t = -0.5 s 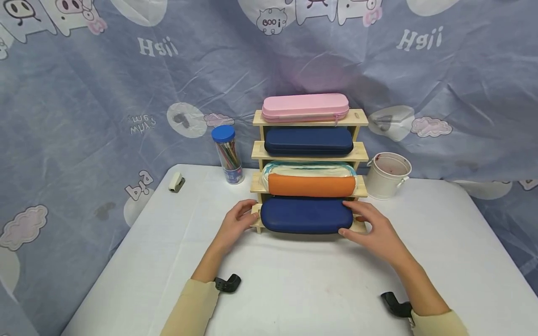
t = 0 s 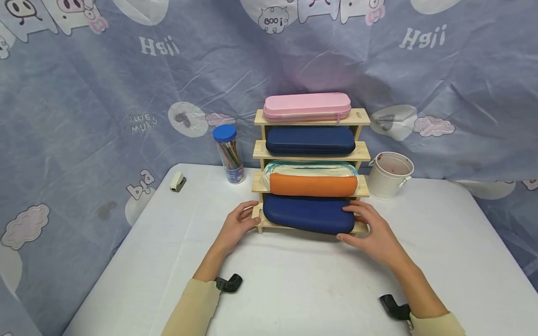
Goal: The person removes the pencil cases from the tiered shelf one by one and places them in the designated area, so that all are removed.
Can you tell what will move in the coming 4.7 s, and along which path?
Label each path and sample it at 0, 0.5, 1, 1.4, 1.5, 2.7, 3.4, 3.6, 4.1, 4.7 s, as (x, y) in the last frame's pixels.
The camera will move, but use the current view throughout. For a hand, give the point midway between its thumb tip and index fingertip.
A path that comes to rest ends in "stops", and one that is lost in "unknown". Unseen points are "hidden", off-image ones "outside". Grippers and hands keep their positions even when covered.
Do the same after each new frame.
blue oval hard pencil case: (308, 215) (308, 216) (306, 217) (308, 218) (308, 219) (332, 225) (358, 227) (363, 229) (371, 229) (391, 233)
right hand: (346, 223) (340, 224) (339, 226) (341, 226) (341, 227) (368, 234) (397, 235) (401, 236) (412, 236) (434, 240)

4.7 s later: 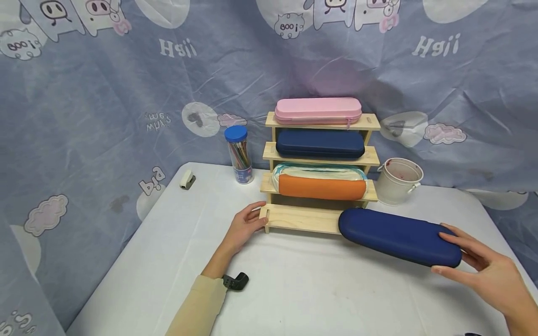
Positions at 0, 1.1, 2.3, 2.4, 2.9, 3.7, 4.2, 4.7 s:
blue oval hard pencil case: (399, 238) (429, 237) (426, 228) stops
right hand: (443, 246) (478, 248) (466, 237) (466, 236) (466, 237) (487, 229) (472, 219) (445, 210)

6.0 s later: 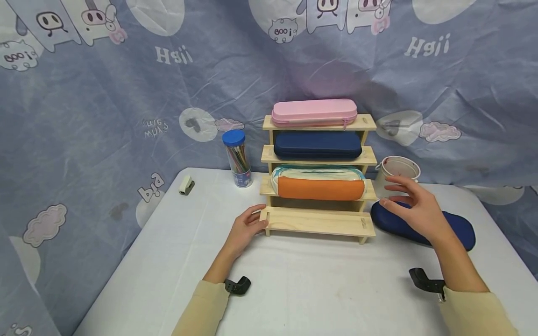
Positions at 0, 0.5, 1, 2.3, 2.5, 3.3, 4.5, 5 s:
orange, cream and teal pencil pouch: (318, 184) (318, 184) (318, 183) (318, 183) (318, 184) (327, 190) (349, 203) (357, 207)
right hand: (389, 189) (376, 186) (364, 184) (361, 190) (361, 192) (373, 199) (398, 214) (407, 221)

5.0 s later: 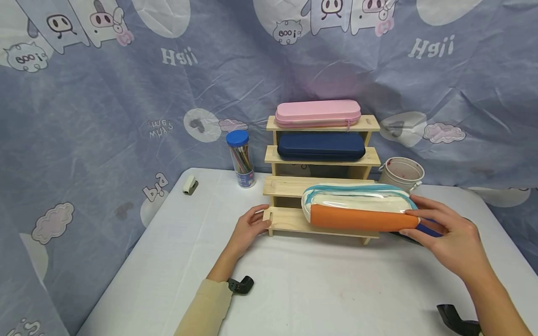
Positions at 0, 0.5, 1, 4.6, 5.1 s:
orange, cream and teal pencil pouch: (361, 208) (370, 214) (384, 225) hidden hidden
right hand: (411, 221) (421, 229) (439, 239) unknown

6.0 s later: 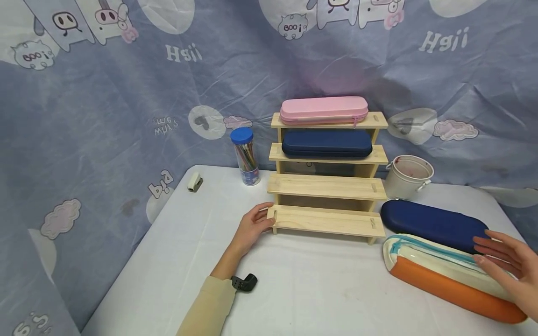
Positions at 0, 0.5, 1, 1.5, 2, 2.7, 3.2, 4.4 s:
right hand: (487, 242) (450, 226) (438, 213) (419, 205) (401, 197) (386, 187) (380, 187) (382, 191)

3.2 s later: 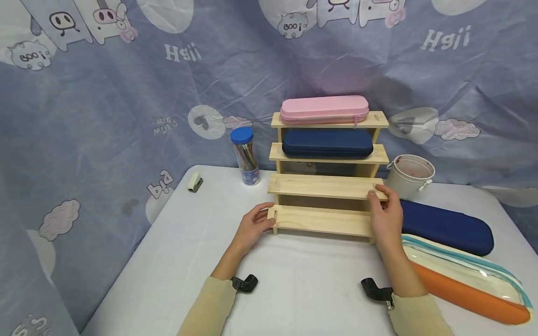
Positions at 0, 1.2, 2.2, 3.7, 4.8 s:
left hand: (280, 212) (281, 212) (265, 192) (299, 142) (293, 150)

